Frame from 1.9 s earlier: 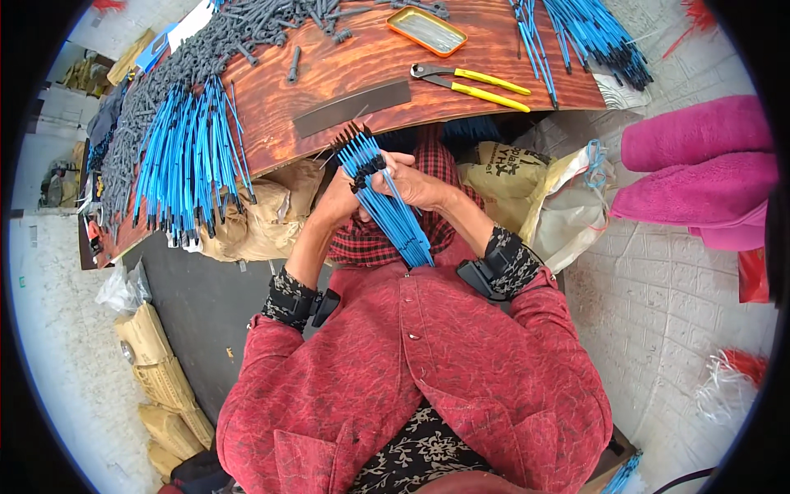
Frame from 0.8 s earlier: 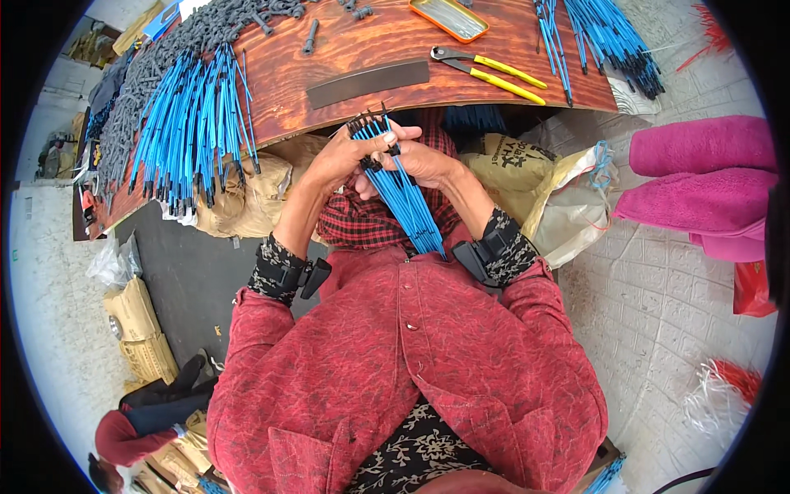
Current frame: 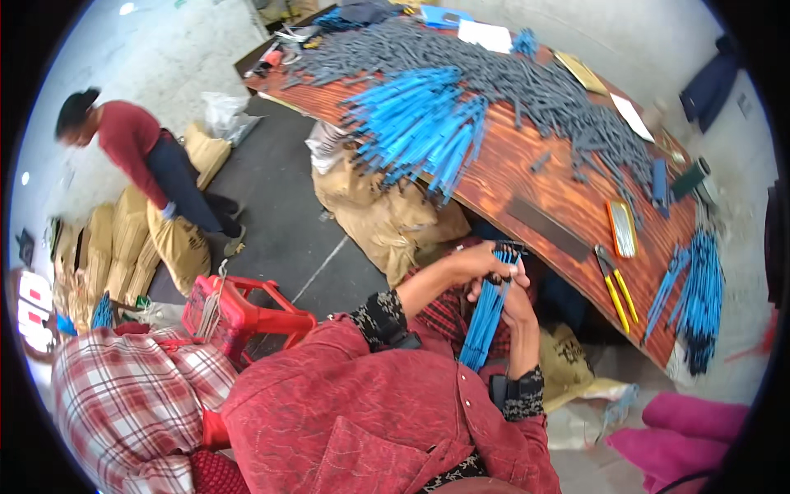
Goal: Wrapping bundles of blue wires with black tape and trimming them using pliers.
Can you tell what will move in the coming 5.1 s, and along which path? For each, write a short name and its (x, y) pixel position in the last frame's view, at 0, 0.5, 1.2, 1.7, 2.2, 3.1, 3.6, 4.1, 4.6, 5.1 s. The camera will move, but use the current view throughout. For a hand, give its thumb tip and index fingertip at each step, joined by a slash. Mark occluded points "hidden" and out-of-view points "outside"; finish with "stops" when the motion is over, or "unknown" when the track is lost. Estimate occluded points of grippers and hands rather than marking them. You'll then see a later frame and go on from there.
bundle of blue ribs with black tips: (489, 309) (493, 311) (513, 324) (509, 313) (516, 307) (533, 317) (544, 326) stops
gray plastic notched stem: (583, 179) (583, 179) (583, 179) (583, 179) (583, 179) (583, 179) (583, 179) (583, 179) (561, 182) (567, 200)
left hand: (519, 271)/(520, 274) (519, 269)/(523, 271) (549, 293)/(556, 290) (550, 276)/(548, 281) (550, 272)/(551, 281) (543, 243)/(544, 245) (567, 261)/(565, 265) (567, 180)/(569, 176) (557, 185)/(564, 175) (559, 200)/(572, 192)
right hand: (490, 273)/(485, 275) (497, 271)/(489, 276) (526, 282)/(516, 288) (516, 285)/(503, 277) (533, 274)/(515, 270) (552, 281)/(531, 281) (563, 292)/(545, 291) stops

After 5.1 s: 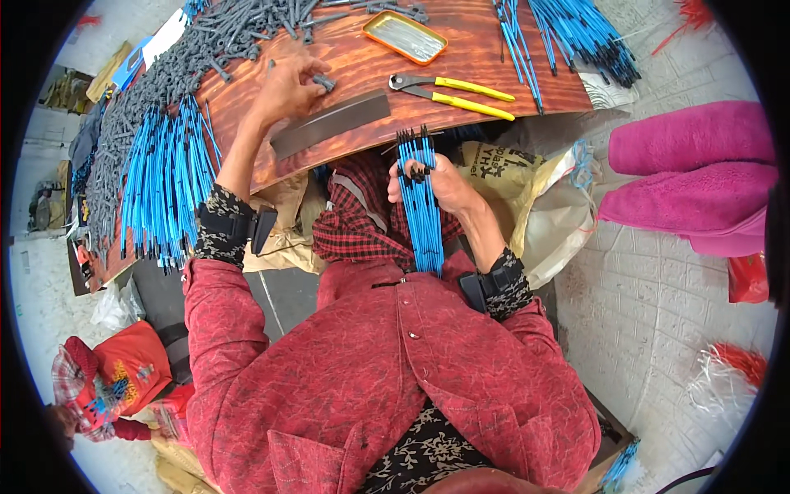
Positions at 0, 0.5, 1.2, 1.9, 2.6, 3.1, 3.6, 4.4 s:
gray plastic notched stem: (322, 83) (335, 81) (339, 86) (332, 80) (382, 140) stops
left hand: (319, 89)/(323, 69) (329, 87)/(337, 67) (338, 93)/(341, 78) (341, 93)/(346, 74) (378, 147)/(390, 125) (374, 145)/(387, 124) (383, 153)/(383, 121) (387, 173)/(381, 126)

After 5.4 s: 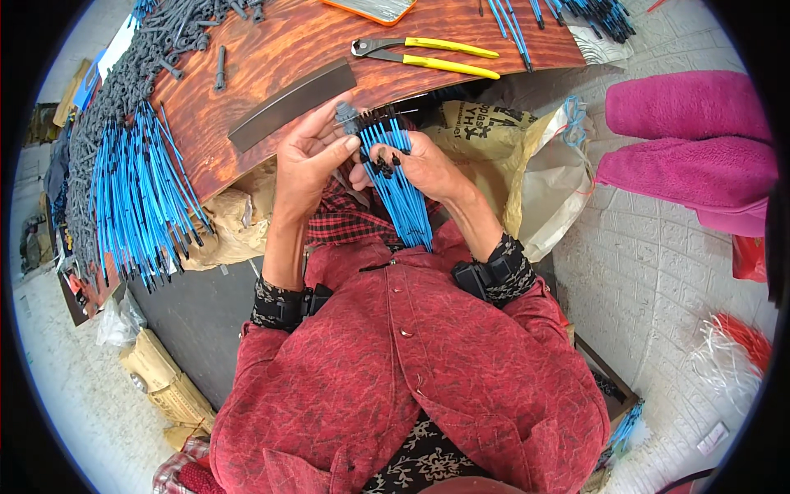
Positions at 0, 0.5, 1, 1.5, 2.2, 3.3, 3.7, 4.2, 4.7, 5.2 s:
bundle of blue ribs with black tips: (395, 183) (393, 184) (394, 187) (389, 187) (305, 200) stops
gray plastic notched stem: (346, 117) (345, 120) (345, 121) (337, 126) (242, 143) (240, 157) (241, 155) (246, 158) (248, 151) (245, 157)
left hand: (356, 140)/(348, 97) (354, 147)/(345, 98) (355, 150)/(345, 97) (349, 145)/(344, 106) (253, 160)/(247, 125) (248, 175)/(244, 135) (249, 172)/(242, 135) (253, 175)/(245, 137) (260, 170)/(250, 132) (254, 173)/(250, 138)
right hand: (375, 147)/(357, 159) (372, 150)/(355, 162) (367, 159)/(355, 163) (362, 161)/(351, 167) (273, 173)/(275, 184) (271, 186)/(291, 192) (273, 182)/(286, 175) (277, 178)/(287, 168) (281, 175)/(293, 168) (278, 185)/(295, 178)

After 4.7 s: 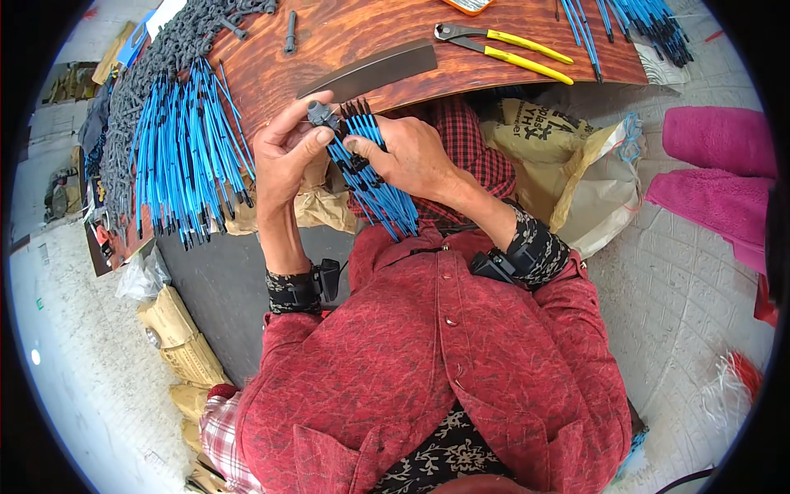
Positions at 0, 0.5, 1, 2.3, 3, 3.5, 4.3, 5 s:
gray plastic notched stem: (320, 115) (317, 121) (320, 115) (342, 120) (329, 121) (311, 130) stops
left hand: (332, 136)/(323, 97) (326, 138)/(323, 102) (327, 136)/(324, 92) (346, 146)/(349, 103) (332, 144)/(338, 102) (318, 152)/(309, 94) (325, 146)/(297, 93) (334, 147)/(320, 107)
right hand: (352, 144)/(363, 140) (349, 154)/(364, 150) (351, 149)/(369, 152) (364, 159)/(377, 156) (355, 164)/(368, 144) (347, 173)/(358, 154) (343, 165)/(358, 141) (341, 164)/(352, 146)

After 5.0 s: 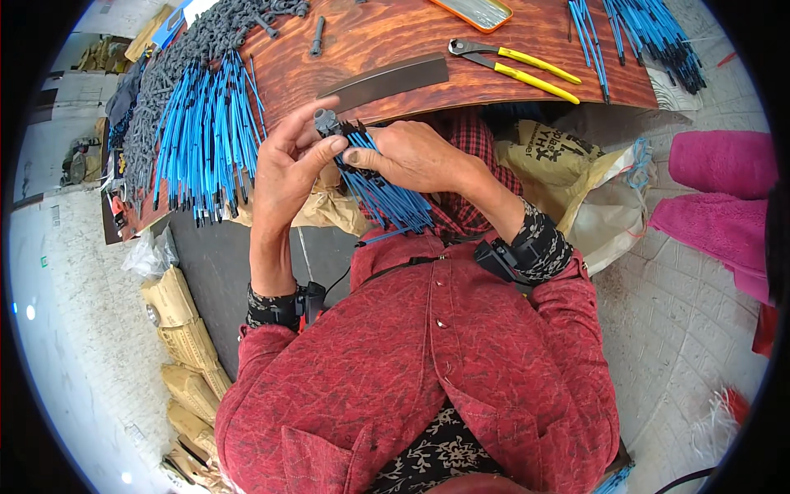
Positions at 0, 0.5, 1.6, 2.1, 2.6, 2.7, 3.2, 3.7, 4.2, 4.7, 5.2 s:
bundle of blue ribs with black tips: (379, 182) (382, 184) (387, 179) (387, 181) (393, 181) (396, 183) (394, 188) (382, 185) (379, 186) (378, 190) (374, 196)
gray plastic notched stem: (326, 122) (334, 126) (343, 117) (339, 126) (350, 118) (353, 119) (346, 129) (331, 125) (329, 130) (335, 127) (321, 138)
left hand: (344, 144)/(336, 106) (349, 142)/(350, 109) (358, 135)/(360, 108) (351, 147)/(356, 116) (360, 138)/(361, 105) (363, 139)/(364, 107) (357, 147)/(362, 120) (343, 142)/(348, 114) (337, 148)/(349, 118) (344, 141)/(358, 112) (337, 146)/(342, 126)
right hand: (349, 160)/(363, 147) (355, 164)/(369, 158) (366, 166)/(379, 139) (369, 157)/(385, 152) (374, 154)/(390, 154) (376, 153)/(391, 154) (371, 164)/(383, 167) (362, 162)/(378, 161) (362, 163)/(384, 169) (367, 162)/(384, 162) (355, 173)/(374, 169)

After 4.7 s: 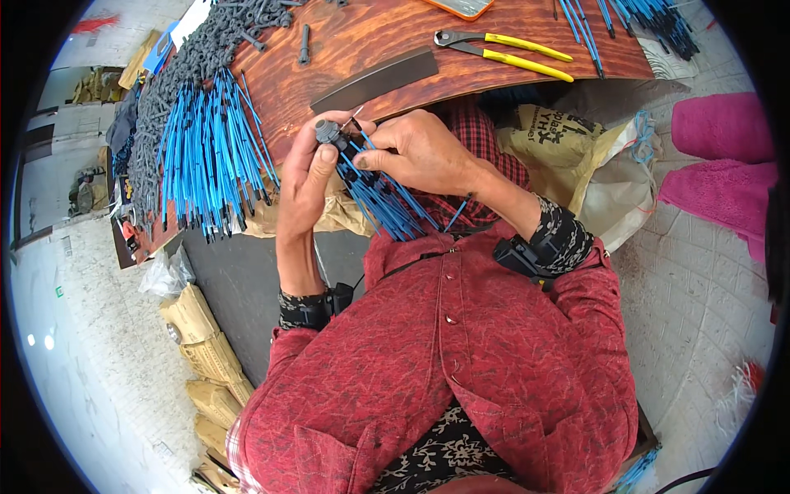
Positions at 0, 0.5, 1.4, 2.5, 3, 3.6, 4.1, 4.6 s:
bundle of blue ribs with black tips: (378, 189) (374, 196) (357, 197) (359, 196) (348, 208) (337, 205) stops
gray plastic notched stem: (327, 132) (314, 145) (309, 145) (306, 144) (289, 171) (286, 174) (290, 170) (298, 172)
left hand: (337, 145)/(348, 114) (331, 151)/(335, 131) (316, 163)/(331, 132) (318, 156)/(323, 132) (311, 185)/(311, 154) (309, 188)/(308, 156) (313, 184)/(312, 154) (321, 185)/(320, 157)
right hand: (363, 163)/(381, 161) (352, 175)/(372, 169) (344, 184)/(344, 147) (340, 177)/(338, 144) (343, 204)/(353, 187) (338, 193)/(346, 183) (347, 186)/(346, 176) (356, 192)/(350, 180)

